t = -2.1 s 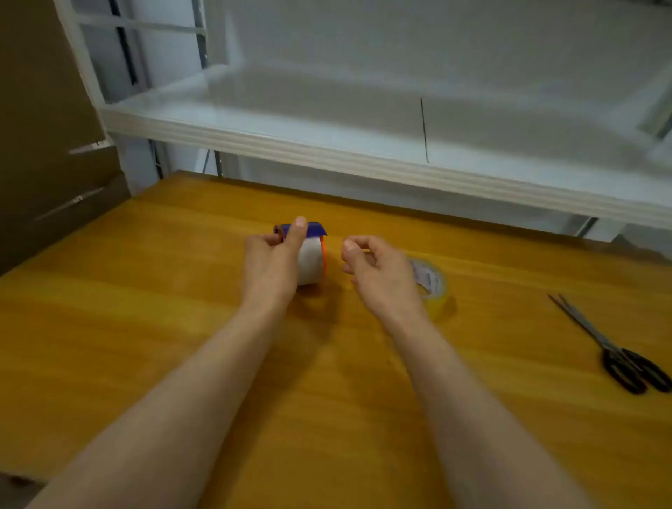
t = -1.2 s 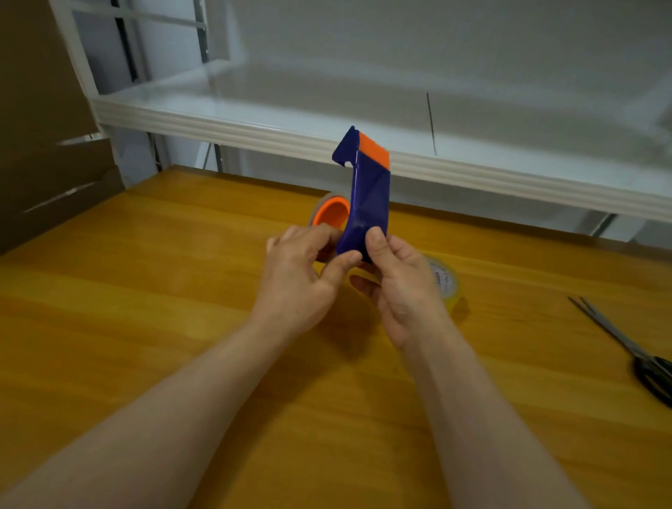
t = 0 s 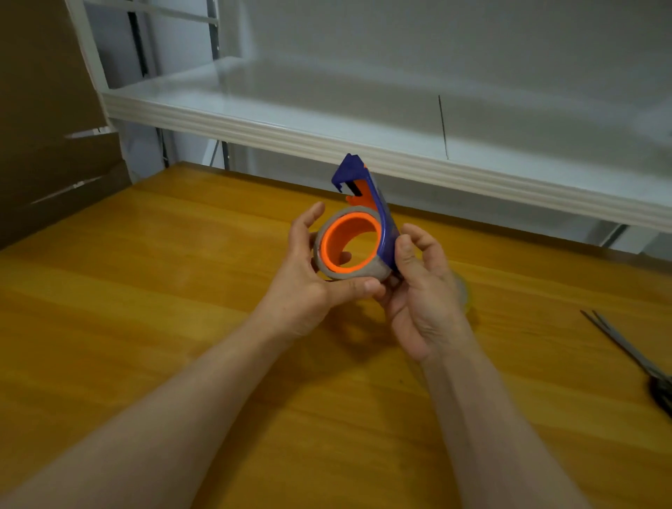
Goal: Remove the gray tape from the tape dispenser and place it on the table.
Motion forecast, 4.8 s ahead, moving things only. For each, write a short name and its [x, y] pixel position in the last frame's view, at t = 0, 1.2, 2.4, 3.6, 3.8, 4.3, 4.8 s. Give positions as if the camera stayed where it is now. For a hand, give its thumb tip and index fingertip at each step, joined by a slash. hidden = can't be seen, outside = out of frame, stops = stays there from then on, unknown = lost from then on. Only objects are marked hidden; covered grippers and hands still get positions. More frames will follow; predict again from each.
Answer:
blue and orange tape dispenser: [362, 222] [355, 221] [362, 221] [386, 238] [391, 251] [384, 249] [375, 250]
gray tape roll: [351, 244] [349, 251] [342, 249] [361, 268] [352, 248] [248, 240] [241, 248]
left hand: [384, 294]/[327, 205] [373, 296]/[337, 207] [361, 291]/[333, 214] [369, 314]/[359, 225] [361, 296]/[341, 210] [277, 254]/[214, 211] [284, 246]/[233, 197]
right hand: [398, 238]/[397, 227] [384, 238]/[374, 237] [411, 225]/[398, 235] [412, 230]/[393, 236] [412, 230]/[395, 236] [416, 233]/[408, 232] [409, 235]/[400, 234]

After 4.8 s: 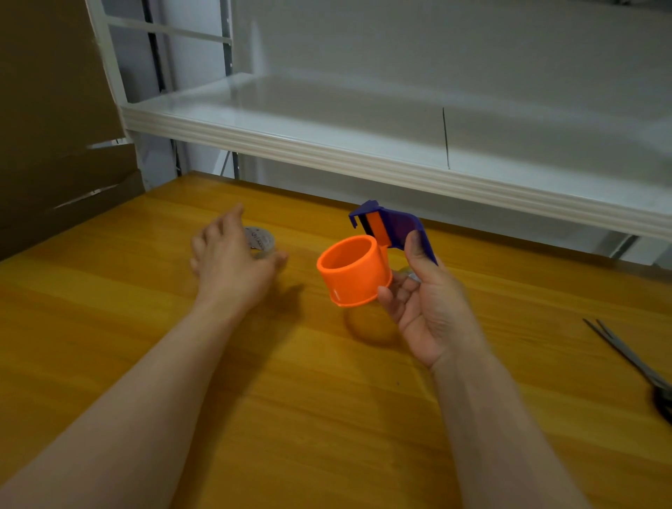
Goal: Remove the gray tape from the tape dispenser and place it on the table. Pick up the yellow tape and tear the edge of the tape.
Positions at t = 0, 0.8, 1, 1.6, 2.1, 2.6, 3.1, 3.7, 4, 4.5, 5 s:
blue and orange tape dispenser: [374, 255] [349, 262] [337, 262] [325, 278] [325, 277] [320, 282] stops
yellow tape roll: [420, 281] [420, 281] [420, 281] [420, 281] [420, 281] [420, 281] [420, 281] [420, 281] [440, 303] [444, 303] [450, 269]
left hand: [286, 251]/[239, 203] [358, 298]/[330, 237] [344, 304]/[321, 245] [321, 310]/[311, 250] [318, 315]/[307, 248] [337, 277]/[333, 221] [357, 255]/[390, 214] [378, 279]/[403, 253] [372, 277]/[398, 254] [375, 281]/[404, 257] [403, 244]/[413, 267]
right hand: [405, 240]/[399, 240] [378, 246]/[372, 246] [361, 259]/[375, 243] [349, 287]/[363, 261] [343, 297]/[361, 263] [367, 258]/[382, 244] [480, 253]/[477, 251] [457, 280]/[477, 297] [449, 286]/[467, 322] [467, 290]/[472, 289] [476, 277]/[469, 265]

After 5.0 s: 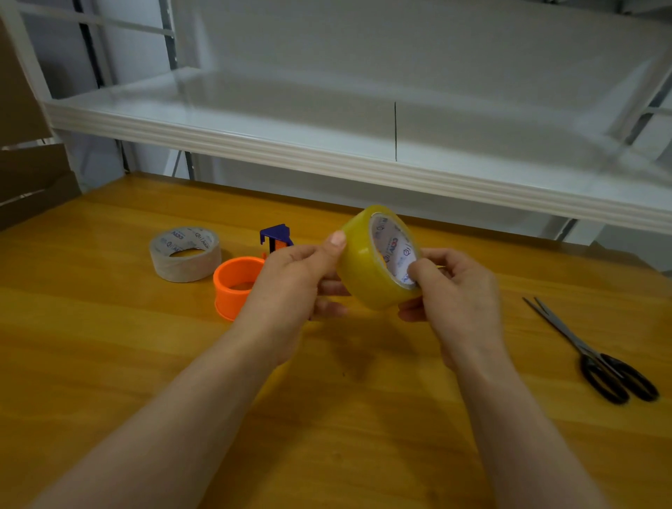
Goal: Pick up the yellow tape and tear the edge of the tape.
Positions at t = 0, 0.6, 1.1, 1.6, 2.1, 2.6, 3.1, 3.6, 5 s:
yellow tape roll: [379, 257] [366, 274] [371, 274] [364, 270] [365, 263] [358, 271] [380, 271] [364, 269] [363, 286]
left hand: [337, 236]/[351, 258] [361, 250]/[366, 273] [371, 275]/[379, 264] [364, 268]/[366, 254] [360, 273]/[368, 252] [356, 245]/[362, 246] [379, 278]/[384, 260] [361, 261]/[368, 252] [354, 252]/[359, 263]
right hand: [415, 264]/[409, 253] [376, 249]/[373, 282] [383, 246]/[365, 262] [372, 259]/[357, 250] [371, 261]/[356, 241] [362, 266]/[352, 256] [386, 259]/[371, 251] [373, 270]/[361, 237] [369, 266]/[354, 257]

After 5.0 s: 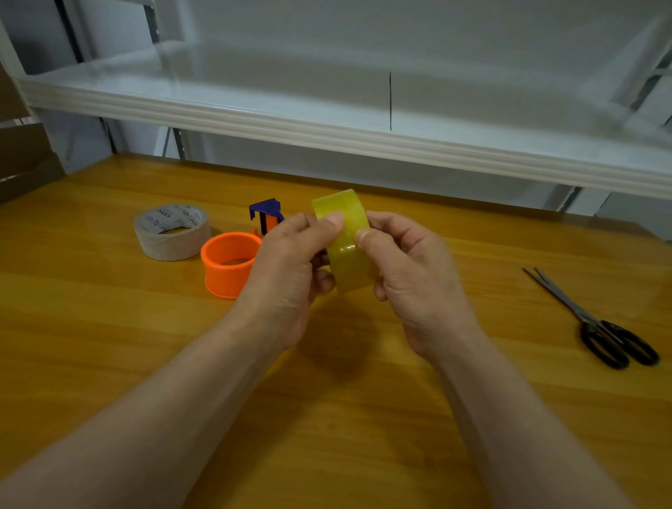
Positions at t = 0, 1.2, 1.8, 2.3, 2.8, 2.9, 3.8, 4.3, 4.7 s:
yellow tape roll: [345, 239] [363, 230] [341, 236] [344, 230] [357, 236] stops
left hand: [344, 219]/[350, 231] [375, 251]/[369, 221] [334, 222]/[344, 228] [338, 221]/[346, 223] [362, 253]/[363, 225] [356, 246]/[360, 226] [356, 237]/[360, 230] [352, 221]/[352, 228] [352, 228]/[359, 223]
right hand: [361, 234]/[345, 225] [377, 222]/[365, 213] [347, 228]/[332, 205] [362, 235]/[339, 217] [369, 232]/[355, 228] [367, 234]/[352, 225] [364, 223]/[354, 215] [355, 229]/[345, 211] [362, 223]/[351, 208]

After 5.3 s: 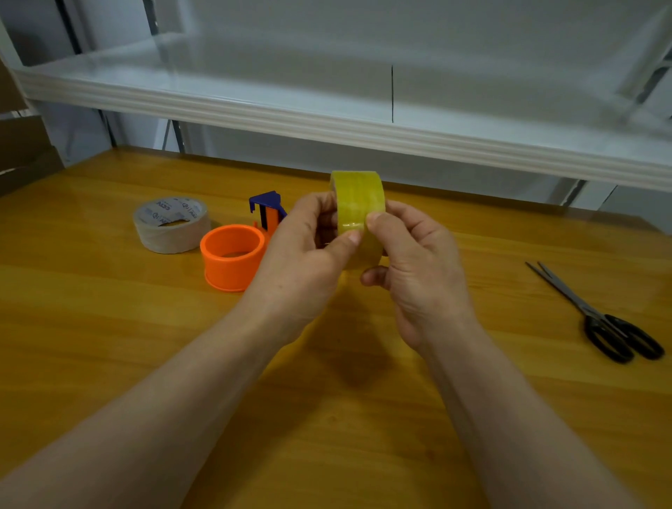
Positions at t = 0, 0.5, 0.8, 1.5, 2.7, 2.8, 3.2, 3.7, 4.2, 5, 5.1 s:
yellow tape roll: [358, 219] [339, 224] [359, 217] [357, 223] [352, 233] [352, 232] [357, 233] [349, 226] [332, 287] [326, 300] [325, 297]
left hand: [360, 231]/[360, 203] [330, 203]/[339, 211] [360, 231]/[363, 207] [352, 239]/[363, 207] [347, 234]/[355, 222] [343, 235]/[352, 223] [349, 234]/[358, 223] [336, 212]/[341, 231] [331, 206]/[328, 259] [331, 218]/[328, 269] [329, 216]/[323, 267]
right hand: [370, 215]/[354, 202] [346, 224]/[336, 197] [366, 218]/[354, 206] [360, 226]/[350, 202] [356, 232]/[344, 216] [355, 231]/[343, 215] [362, 223]/[351, 222] [347, 233]/[380, 182] [354, 275]/[353, 290] [353, 292]/[360, 312] [346, 280]/[346, 311]

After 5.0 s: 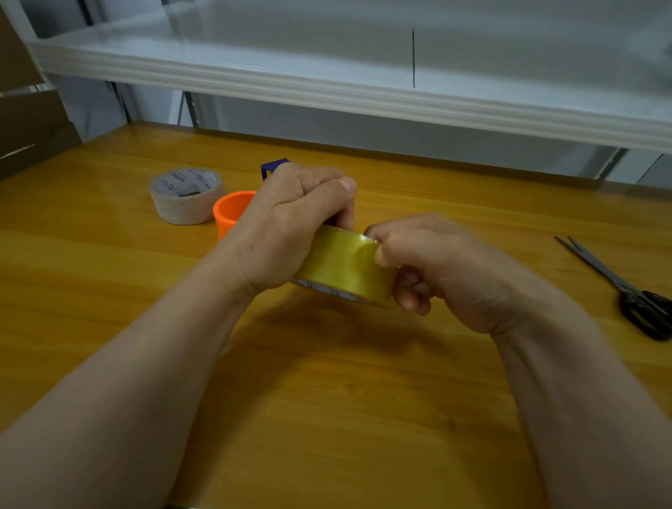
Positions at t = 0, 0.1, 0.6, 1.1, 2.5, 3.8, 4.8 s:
yellow tape roll: [344, 264] [343, 262] [342, 262] [335, 256] [385, 211] [397, 222] [409, 228]
left hand: [350, 178]/[346, 234] [348, 176]/[341, 232] [348, 178]/[344, 232] [339, 172]/[336, 226] [373, 188]/[367, 172] [353, 207]/[361, 185] [327, 149]/[335, 145]
right hand: [373, 257]/[380, 277] [366, 243]/[365, 276] [365, 247]/[366, 265] [344, 239]/[372, 275] [367, 225]/[377, 210] [364, 223]/[372, 161] [404, 191]/[405, 191]

